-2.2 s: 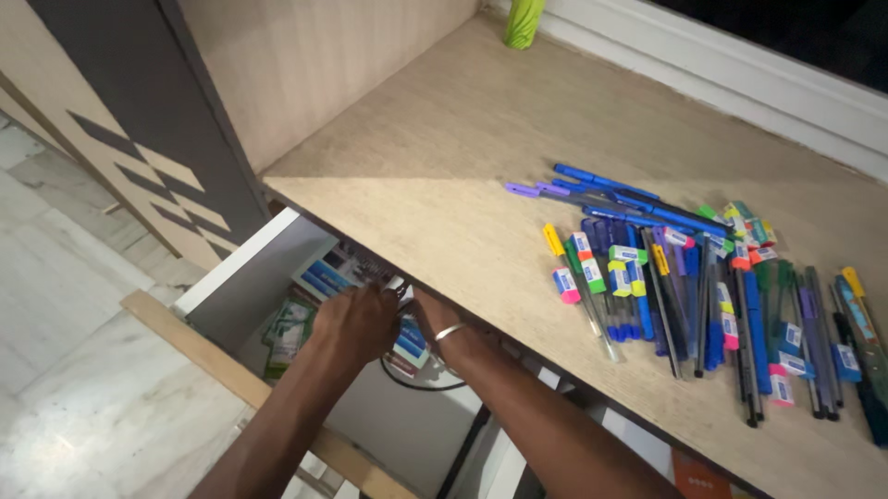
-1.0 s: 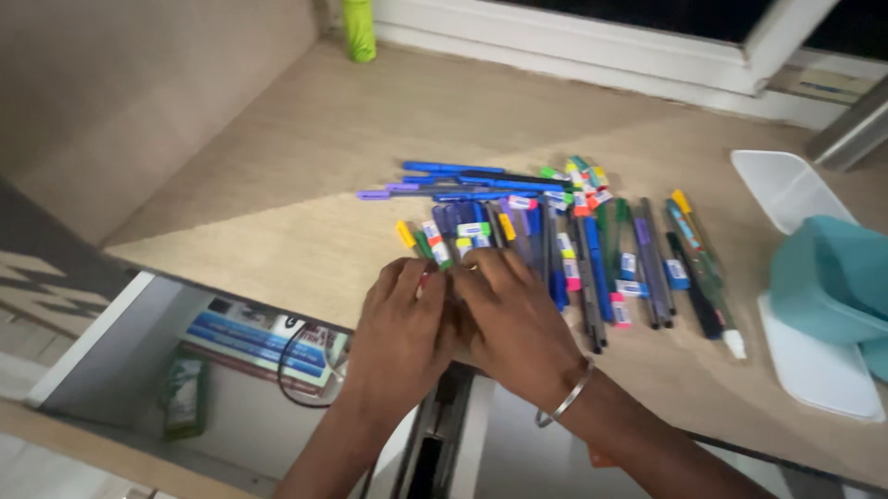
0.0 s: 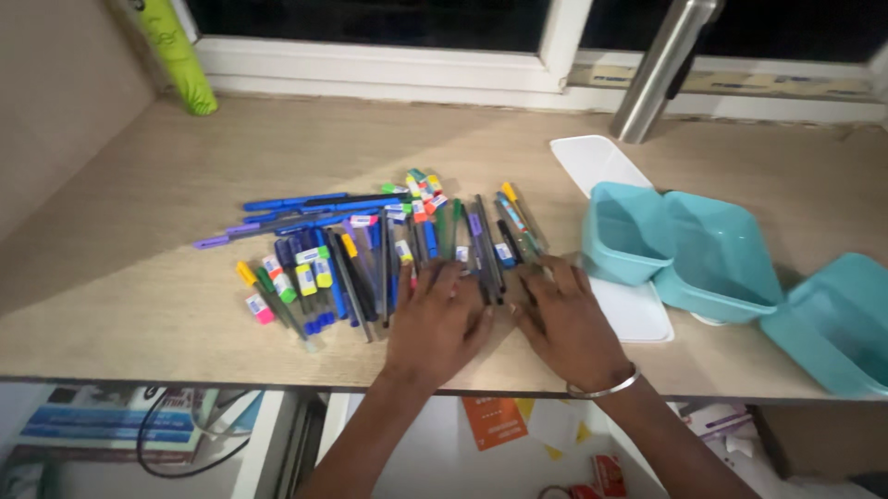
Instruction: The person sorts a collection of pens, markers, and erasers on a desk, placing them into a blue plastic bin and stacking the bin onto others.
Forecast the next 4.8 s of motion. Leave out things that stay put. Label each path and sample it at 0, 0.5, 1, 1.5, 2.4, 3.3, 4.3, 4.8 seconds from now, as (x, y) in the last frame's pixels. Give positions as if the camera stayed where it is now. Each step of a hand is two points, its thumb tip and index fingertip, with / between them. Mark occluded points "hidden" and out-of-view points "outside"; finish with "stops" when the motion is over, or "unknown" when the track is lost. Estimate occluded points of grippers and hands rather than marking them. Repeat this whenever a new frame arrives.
large teal plastic bin: (716, 258) (716, 258) (716, 258) (716, 258) (733, 253) (761, 247) (806, 225) (787, 218)
large teal plastic bin: (839, 323) (839, 323) (839, 323) (839, 323) (881, 314) outside outside outside
left hand: (489, 313)/(471, 283) (491, 316)/(485, 277) (497, 315)/(492, 277) (592, 317)/(588, 263) (722, 323)/(730, 283) (754, 321)/(775, 300) (790, 289)/(808, 270) (810, 295)/(809, 237)
right hand: (515, 311)/(522, 273) (527, 315)/(539, 273) (533, 313)/(542, 273) (658, 276)/(671, 243) (794, 337)/(817, 299) (873, 360)/(855, 333) outside outside/(879, 264)

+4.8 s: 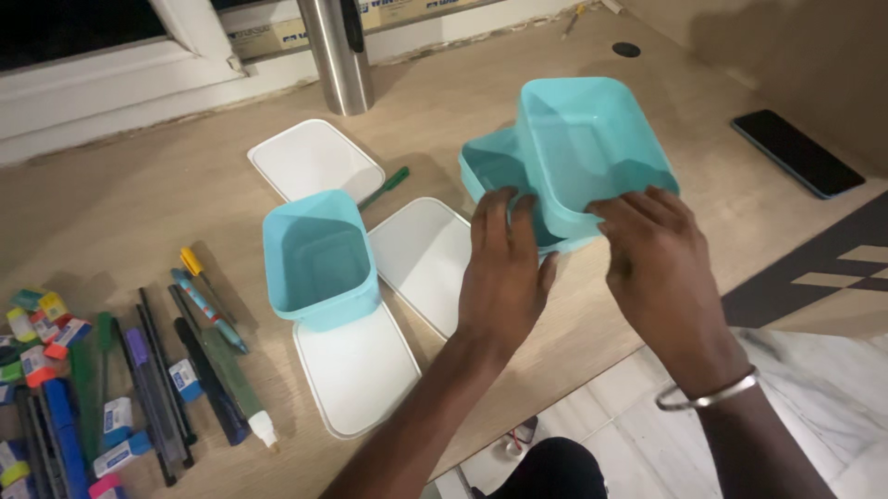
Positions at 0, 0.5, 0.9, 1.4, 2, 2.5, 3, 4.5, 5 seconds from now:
large teal plastic bin: (499, 177) (456, 183) (428, 258) stops
large teal plastic bin: (594, 150) (532, 152) (520, 161) (510, 176) stops
large white lid: (422, 261) (422, 261) (422, 261) (436, 255) (413, 254) (401, 227) (498, 148) (545, 163) (535, 152)
left hand: (555, 259)/(525, 197) (545, 261)/(497, 182) (512, 279)/(484, 208) (457, 296)/(444, 229) (454, 287)/(434, 252) (464, 278)/(443, 289) (476, 271)/(414, 204) (542, 295)/(507, 223) (540, 294)/(507, 221)
right hand: (620, 235)/(594, 213) (575, 239)/(543, 217) (559, 254)/(531, 220) (486, 347)/(485, 331) (478, 336)/(468, 317) (463, 332)/(464, 297) (548, 229)/(550, 227) (600, 236)/(566, 180) (592, 228)/(564, 157)

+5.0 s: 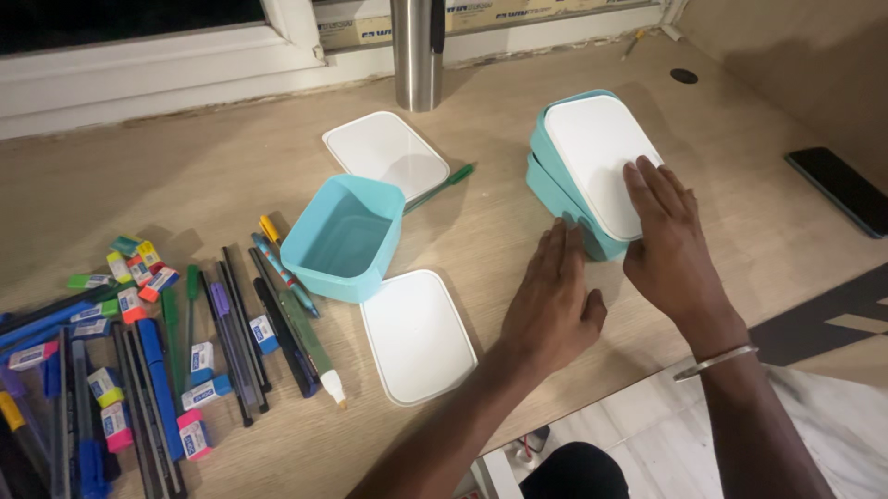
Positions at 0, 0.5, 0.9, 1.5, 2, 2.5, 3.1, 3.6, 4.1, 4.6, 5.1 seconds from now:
small teal plastic bin: (343, 237) (343, 237) (343, 237) (343, 237) (343, 237) (343, 237) (343, 237) (326, 217) (325, 219) (287, 196) (172, 213)
large teal plastic bin: (555, 198) (555, 198) (555, 198) (555, 198) (668, 220) (578, 228) stops
large white lid: (605, 162) (620, 168) (626, 175) (658, 200) (592, 192) (538, 234) (554, 267) stops
green pen: (440, 187) (440, 187) (440, 187) (440, 187) (440, 187) (440, 187) (440, 187) (421, 188) (429, 207) (425, 200) hidden
left hand: (594, 296)/(570, 224) (599, 289)/(580, 218) (601, 282)/(578, 213) (603, 287)/(584, 210) (565, 236)/(549, 191) (545, 249)/(498, 211) (516, 239)/(486, 189) (400, 268)/(382, 221) (365, 279)/(366, 229) (323, 262)/(325, 219) (223, 257)/(213, 220)
right hand: (650, 239)/(631, 169) (659, 244)/(639, 181) (650, 257)/(630, 194) (669, 274)/(655, 202) (634, 266)/(594, 206) (574, 315)/(549, 244) (520, 255)/(503, 223) (414, 235)/(397, 215) (436, 251)/(433, 242) (440, 255)/(439, 224) (245, 363)/(252, 327)

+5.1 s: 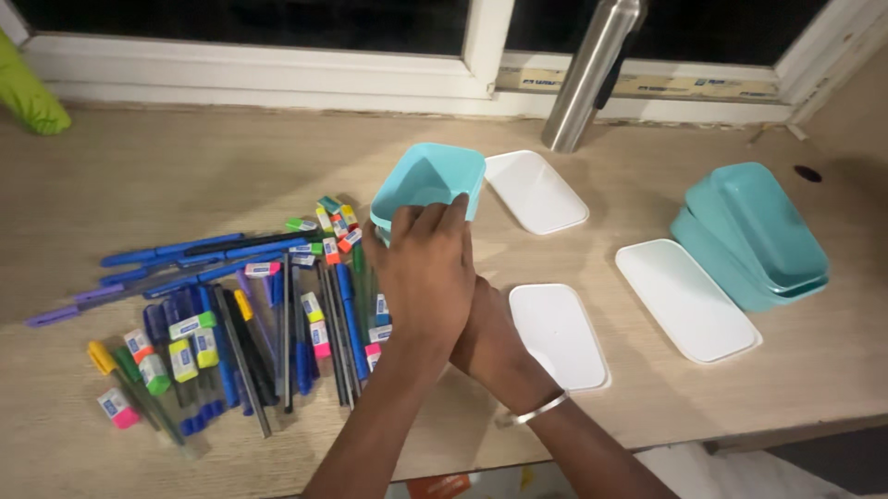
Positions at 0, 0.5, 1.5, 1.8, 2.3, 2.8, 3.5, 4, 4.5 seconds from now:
small teal plastic bin: (429, 187) (397, 205) (628, 239) (696, 267) stops
left hand: (463, 227)/(463, 198) (425, 261)/(431, 220) (646, 328)/(656, 279) (620, 342)/(615, 295) (497, 375)/(491, 336) (460, 373)/(457, 335) (444, 381)/(440, 335) (381, 350)/(373, 303) (399, 347)/(390, 317)
right hand: (425, 319)/(432, 292) (444, 299)/(442, 257) (646, 302)/(665, 281) (704, 310)/(728, 294) (550, 365)/(550, 334) (506, 374)/(494, 332) (480, 394)/(463, 361) (442, 335)/(425, 302) (454, 334)/(427, 291)

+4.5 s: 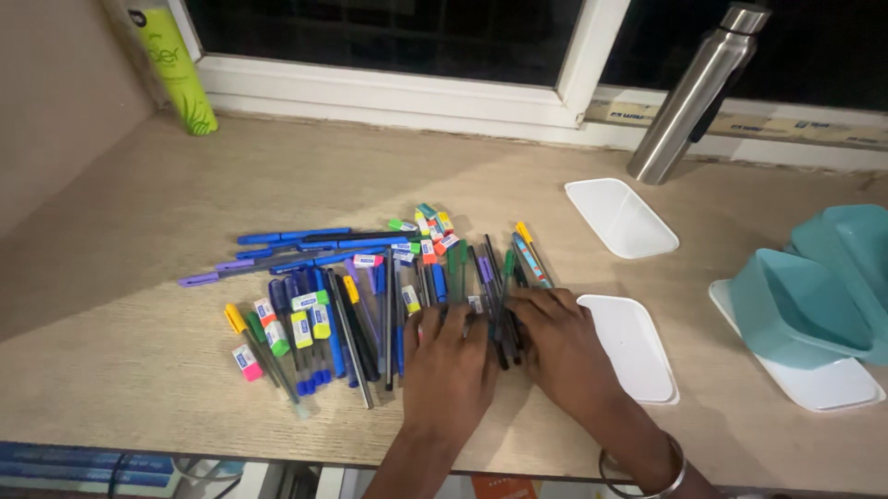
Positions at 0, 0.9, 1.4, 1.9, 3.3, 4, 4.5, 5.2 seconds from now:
small teal plastic bin: (801, 309) (770, 275) (628, 287) (673, 292) (619, 384) (664, 464) stops
pink eraser: (462, 357) (462, 357) (462, 357) (462, 357) (462, 357) (462, 357) (459, 347) (490, 322)
left hand: (486, 350)/(480, 320) (616, 376)/(604, 343) (582, 345)/(571, 295) (545, 343)/(528, 303) (542, 391)/(539, 354) (537, 418)/(532, 400) (537, 417)/(533, 399) (540, 404)/(527, 397)
right hand: (535, 346)/(513, 301) (740, 323)/(751, 279) (605, 344)/(599, 302) (639, 341)/(635, 301) (558, 407)/(560, 368) (463, 345)/(452, 325) (458, 357)/(462, 335) (492, 340)/(488, 308)

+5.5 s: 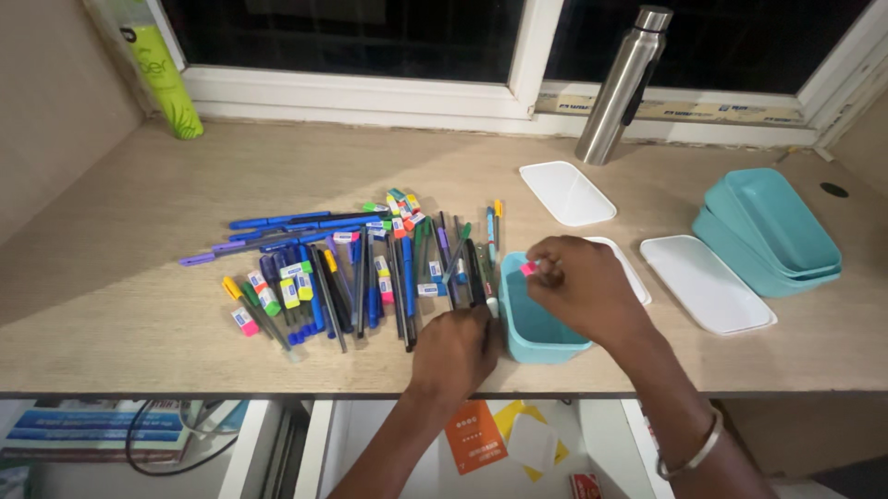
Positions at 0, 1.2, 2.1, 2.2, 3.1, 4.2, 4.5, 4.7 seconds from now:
pink eraser: (530, 269) hidden hidden hidden (523, 308) stops
blue eraser: (430, 290) (430, 290) (430, 290) (430, 290) (430, 290) (432, 290) (498, 257) (537, 267)
left hand: (492, 327)/(482, 331) (491, 327)/(480, 329) (438, 295)/(429, 282) (426, 297)/(414, 278) (420, 309)/(406, 290) (421, 295)/(418, 287) (452, 296)/(440, 288) (489, 316)/(474, 281)
right hand: (533, 285)/(533, 262) (523, 303)/(519, 297) (492, 272)/(481, 259) (466, 288)/(453, 272) (450, 311)/(437, 280) (444, 306)/(427, 274) (499, 276)/(493, 246) (534, 280)/(532, 255)

